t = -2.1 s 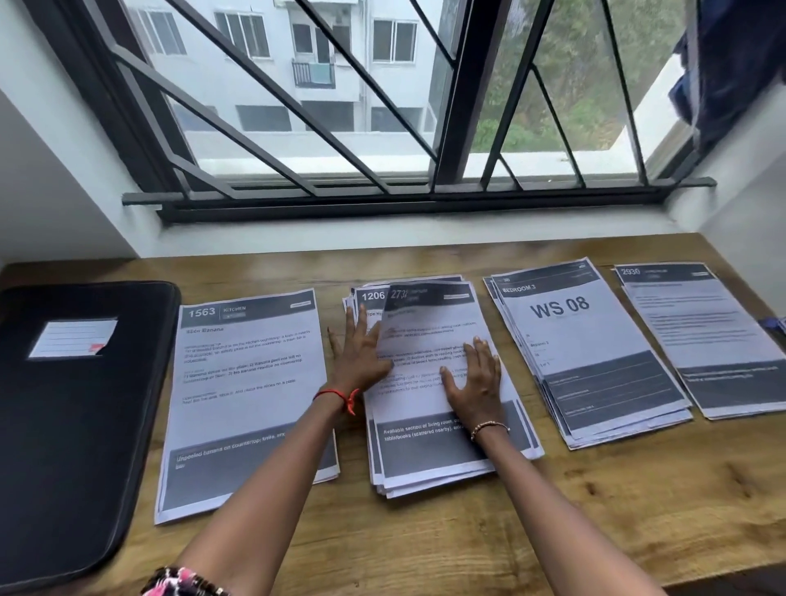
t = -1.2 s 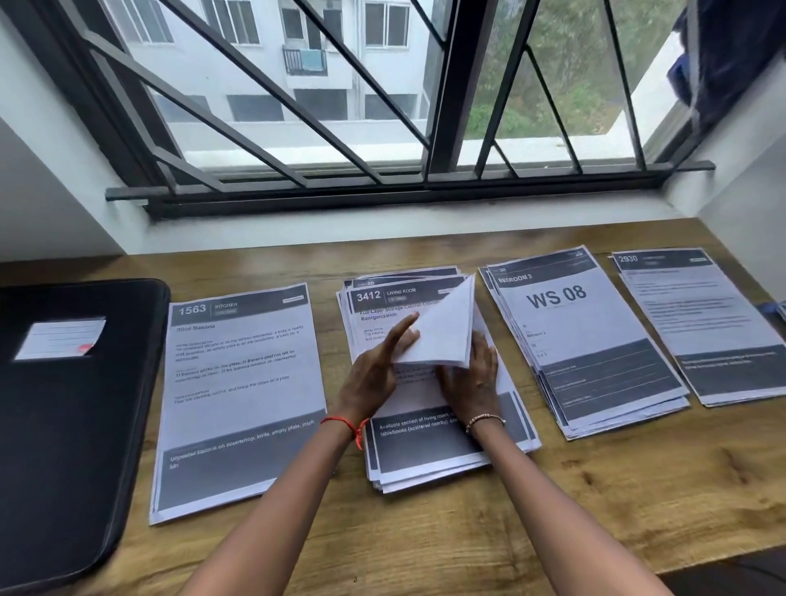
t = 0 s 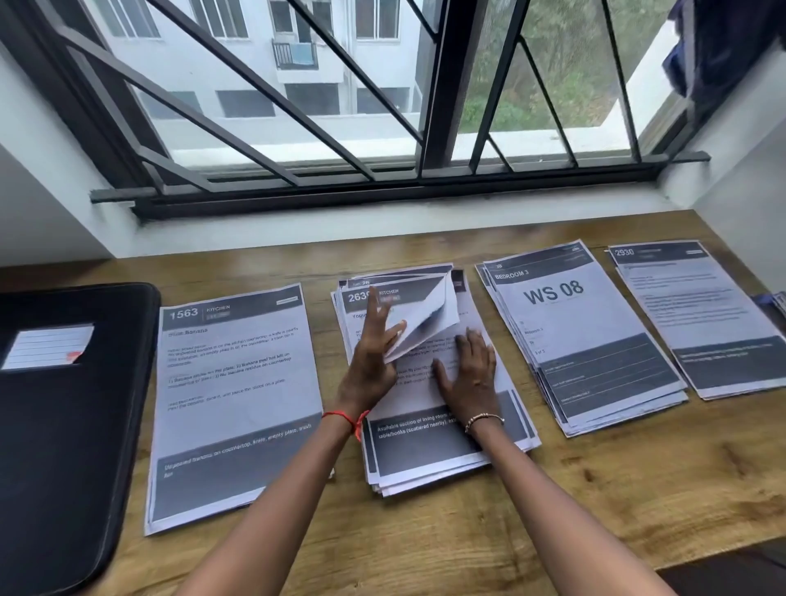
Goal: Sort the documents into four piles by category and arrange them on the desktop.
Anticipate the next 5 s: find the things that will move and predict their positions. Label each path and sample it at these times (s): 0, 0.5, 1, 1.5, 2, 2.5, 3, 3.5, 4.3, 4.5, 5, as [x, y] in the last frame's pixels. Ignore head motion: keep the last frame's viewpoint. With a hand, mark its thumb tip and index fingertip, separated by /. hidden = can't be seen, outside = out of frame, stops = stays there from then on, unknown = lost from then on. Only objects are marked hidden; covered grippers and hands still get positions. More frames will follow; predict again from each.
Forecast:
bunch of printed sheets headed 2732: [432, 375] [428, 369] [433, 347] [546, 321] [678, 322] [678, 318] [695, 310] stops
printed sheet 2639: [368, 305] [368, 305] [368, 305] [368, 305] [368, 305] [368, 305] [368, 305] [368, 305] [438, 382] [444, 382] [423, 366]
left hand: [375, 359]/[402, 300] [385, 359]/[378, 328] [382, 339]/[388, 304] [534, 306]/[505, 277] [656, 316]/[617, 281] [681, 326]/[649, 289] [612, 304]/[595, 271] [439, 346]/[412, 304] [385, 345]/[370, 299] [377, 350]/[391, 298] [363, 352]/[358, 335]
right hand: [435, 359]/[457, 335] [440, 359]/[458, 337] [485, 330]/[506, 311] [623, 308]/[629, 292] [755, 306]/[749, 288] [763, 301]/[759, 281] [667, 279]/[656, 271] [487, 326]/[480, 310] [445, 365]/[457, 329] [445, 364]/[459, 330] [452, 340]/[458, 337]

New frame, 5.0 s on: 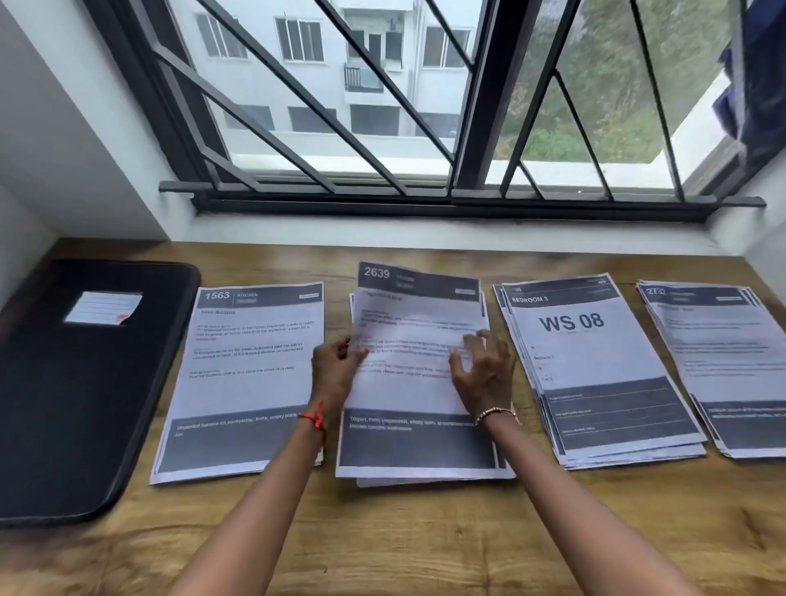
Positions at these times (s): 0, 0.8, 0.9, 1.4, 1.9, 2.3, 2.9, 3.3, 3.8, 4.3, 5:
printed sheet 2639: [415, 369] [255, 380] [255, 379] [249, 378] stops
WS 16 sheet: [431, 375] [431, 375] [431, 375] [431, 375] [439, 380] [479, 367] [595, 366] [615, 367] [615, 367] hidden hidden
WS 15 sheet: hidden hidden hidden hidden hidden [387, 351] [387, 351] [455, 390] [566, 378] [606, 376] [614, 377]
WS 18 sheet: hidden hidden hidden hidden hidden hidden hidden [434, 382] [434, 382] [434, 382] [452, 374]
left hand: [366, 350]/[365, 334] [200, 367]/[203, 348] [197, 365]/[201, 343] [326, 339]/[312, 303] [400, 370]/[367, 331] [397, 365]/[369, 337] [399, 370]/[369, 337] [386, 354]/[383, 335] [412, 344]/[406, 332] [397, 367]/[360, 336] [392, 369]/[360, 343]
right hand: [452, 351]/[460, 350] [321, 371]/[321, 348] [323, 368]/[321, 343] [386, 340]/[385, 328] [480, 369]/[503, 343] [537, 334]/[530, 341] [649, 339]/[659, 338] [496, 337]/[508, 337] [620, 335]/[605, 319] [647, 330]/[641, 321] [497, 344]/[502, 339]

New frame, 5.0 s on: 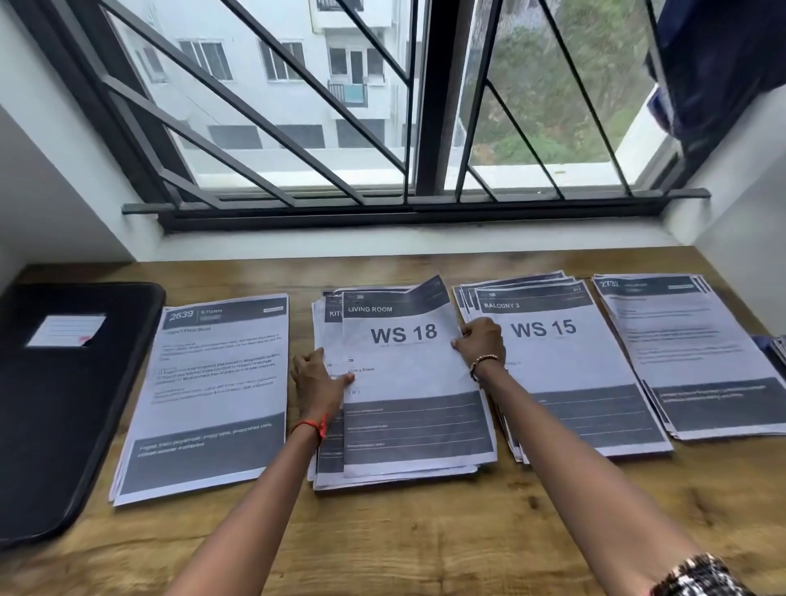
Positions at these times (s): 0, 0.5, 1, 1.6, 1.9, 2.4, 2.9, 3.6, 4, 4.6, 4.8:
WS 18 sheet: [411, 375] [541, 357] [566, 372] [566, 372] [566, 372] hidden hidden hidden hidden hidden hidden
WS 11 sheet: [332, 338] [332, 338] [332, 338] [408, 373] [502, 354] [551, 372] [559, 370] [559, 370] hidden hidden hidden
WS 13 sheet: hidden hidden hidden [392, 382] [392, 382] [392, 382] [401, 376] [545, 360] [559, 367] stops
left hand: [352, 374]/[321, 350] [366, 369]/[325, 353] [374, 376]/[320, 346] [366, 373]/[319, 348] [355, 371]/[320, 347] [357, 372]/[320, 348] [340, 373]/[320, 347] [330, 377]/[319, 349] [336, 378]/[317, 354] [334, 361]/[330, 363] [336, 366]/[333, 353]
right hand: [455, 343]/[460, 339] [582, 313]/[572, 322] [478, 325]/[485, 319] [458, 334]/[459, 333] [543, 310]/[535, 313] [534, 313]/[542, 304] [444, 341]/[454, 333] [575, 317]/[578, 320] [513, 305]/[522, 302] [431, 362]/[450, 343] [428, 367]/[447, 351]

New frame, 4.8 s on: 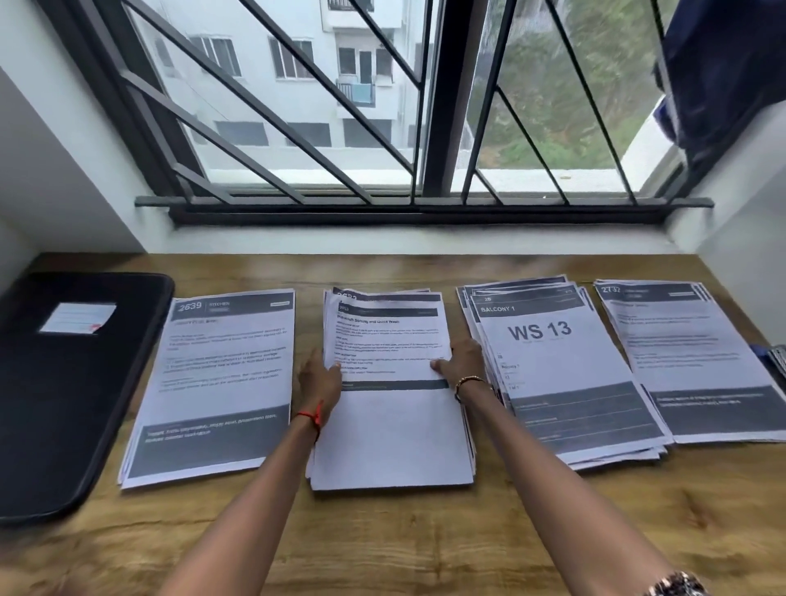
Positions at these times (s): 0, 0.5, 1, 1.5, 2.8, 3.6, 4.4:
half-blank printed sheet: [392, 388] [386, 421] [399, 475] [408, 507] [381, 339] [382, 311] [381, 308]
stack of printed documents: [392, 391] [385, 425] [396, 479] [404, 513] [393, 511] stops
left hand: [340, 361]/[337, 349] [323, 402]/[318, 374] [331, 461]/[308, 421] [340, 495]/[317, 460] [333, 334]/[331, 324] [353, 385]/[323, 342] [355, 394]/[316, 357]
right hand: [429, 365]/[448, 350] [430, 402]/[449, 403] [443, 450]/[457, 454] [465, 477]/[476, 469] [435, 352]/[438, 331] [399, 359]/[409, 336] [412, 350]/[415, 325]

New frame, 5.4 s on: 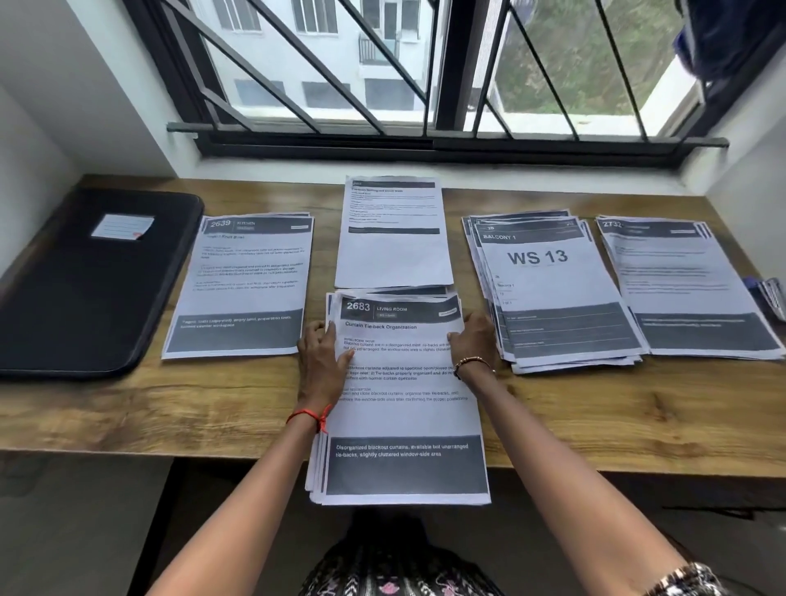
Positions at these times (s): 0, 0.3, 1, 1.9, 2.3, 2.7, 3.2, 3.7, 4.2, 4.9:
printed sheet 2683: [403, 393] [402, 389] [410, 364] [456, 340] [562, 336] [645, 311] [664, 294] [676, 280] stops
left hand: [349, 350]/[331, 322] [348, 350]/[332, 327] [360, 338]/[341, 313] [396, 302]/[394, 279] [511, 306]/[522, 285] [620, 280]/[620, 266] [638, 283]/[637, 266] [479, 298]/[492, 284] [335, 363]/[327, 344] [321, 346]/[322, 359]
right hand: [457, 332]/[467, 320] [458, 328]/[456, 328] [463, 312]/[471, 310] [514, 334]/[523, 317] [636, 322]/[638, 314] [759, 309]/[740, 291] [729, 271]/[732, 255] [542, 274]/[534, 272] [436, 348]/[462, 332] [465, 338]/[464, 335]

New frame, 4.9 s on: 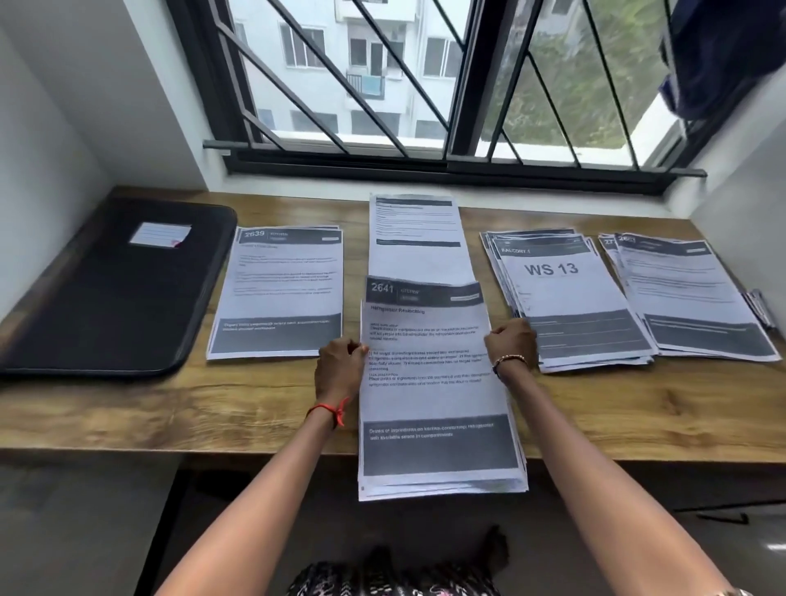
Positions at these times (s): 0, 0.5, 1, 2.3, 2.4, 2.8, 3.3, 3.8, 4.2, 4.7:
printed sheet 2641: [432, 375] [358, 329] [288, 271] [281, 278] stops
printed sheet 2763: hidden [406, 363] [406, 363] [406, 363] [406, 363] [406, 363] [436, 370] [477, 369] [485, 370] [519, 378]
printed sheet 1654: hidden hidden hidden hidden hidden hidden [372, 315] [434, 384] [439, 384] [424, 365]
left hand: [364, 344]/[365, 356] [291, 294]/[290, 296] [304, 300]/[263, 258] [305, 359]/[260, 314] [297, 359]/[255, 317] [306, 350]/[273, 317] [400, 362]/[382, 346] [387, 362]/[368, 341] [407, 366]/[389, 361] [390, 353]/[380, 353]
right hand: [496, 336]/[493, 335] [402, 317]/[406, 309] [352, 267]/[369, 272] [334, 334]/[336, 300] [328, 341]/[334, 306] [343, 317]/[350, 295] [457, 336]/[491, 316] [523, 338]/[523, 341] [529, 343]/[530, 344] [571, 353]/[566, 351]

